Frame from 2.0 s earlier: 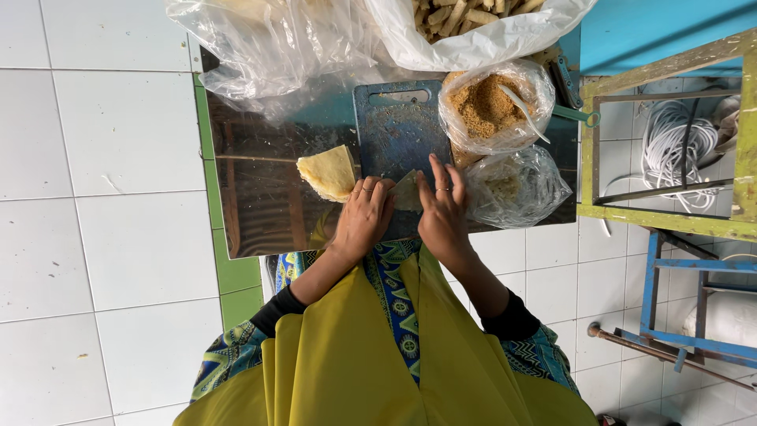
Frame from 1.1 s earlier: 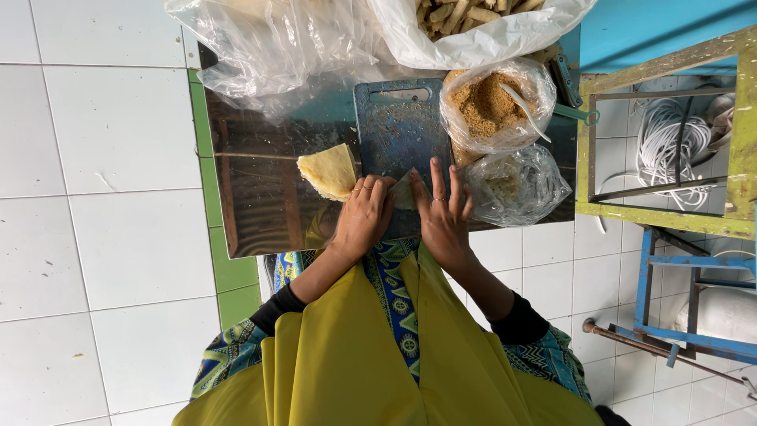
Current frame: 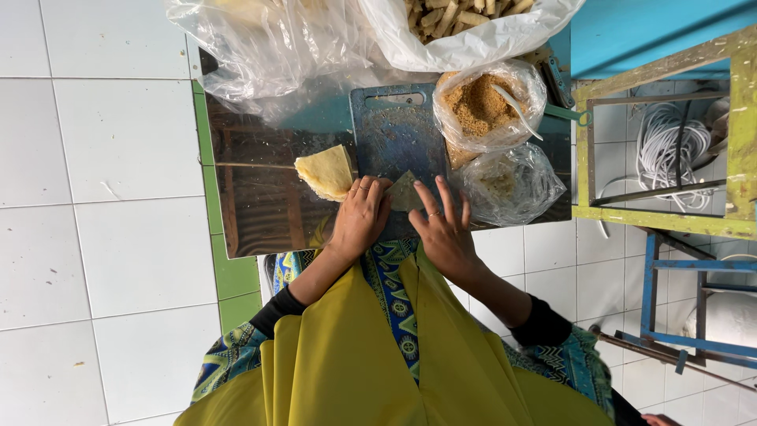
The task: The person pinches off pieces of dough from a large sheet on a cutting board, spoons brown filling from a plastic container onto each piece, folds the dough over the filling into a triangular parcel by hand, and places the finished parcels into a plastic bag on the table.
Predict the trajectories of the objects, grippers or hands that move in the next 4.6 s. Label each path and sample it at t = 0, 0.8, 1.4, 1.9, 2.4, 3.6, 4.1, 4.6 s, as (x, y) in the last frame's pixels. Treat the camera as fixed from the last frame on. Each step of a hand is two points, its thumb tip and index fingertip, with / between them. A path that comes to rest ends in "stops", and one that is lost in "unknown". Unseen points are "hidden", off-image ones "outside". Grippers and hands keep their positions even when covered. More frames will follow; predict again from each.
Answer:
white plastic spoon: (515, 106) (499, 107) (487, 114) (485, 133) (421, 192) (491, 105) stops
left hand: (389, 197)/(388, 184) (389, 201)/(383, 196) (388, 201)/(384, 191) (396, 208)/(385, 188) (398, 206)/(385, 184) (394, 211)/(389, 188) (392, 207)/(394, 202) (396, 196)/(393, 192)
right hand: (426, 219)/(418, 213) (508, 137)/(517, 125) (508, 132)/(508, 127) (516, 156)/(512, 149) (448, 205)/(447, 195) (429, 192)/(438, 188) (409, 210)/(413, 198) (407, 199)/(416, 192)

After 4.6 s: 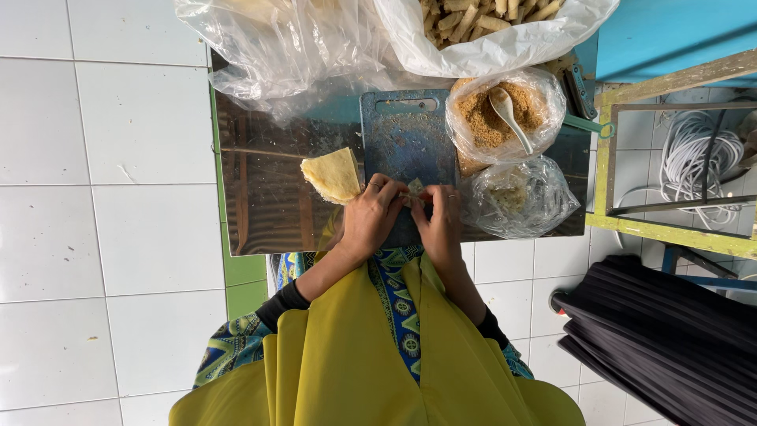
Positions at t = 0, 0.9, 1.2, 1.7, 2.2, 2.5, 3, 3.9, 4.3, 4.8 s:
thin dough wrapper: (414, 193) (416, 194) (417, 192) (416, 185) (444, 151) hidden hidden hidden hidden hidden
thin dough wrapper: hidden hidden hidden hidden hidden hidden (341, 161) (380, 145) (398, 183) (394, 187)
left hand: (404, 198)/(402, 194) (407, 199)/(402, 194) (407, 195)/(408, 187) (412, 178)/(412, 161) (313, 176)/(291, 157) (313, 175)/(316, 159) (333, 181)/(313, 158) (330, 178)/(312, 152) (344, 200)/(331, 184) (490, 200)/(476, 170)
right hand: (416, 202)/(425, 195) (422, 202)/(427, 198) (426, 200)/(425, 195) (428, 196)/(421, 184) (454, 165)/(466, 153) (516, 41)/(520, 22) (347, 176)/(347, 169) (404, 139)/(401, 135) (401, 221)/(403, 190) (522, 209)/(515, 190)

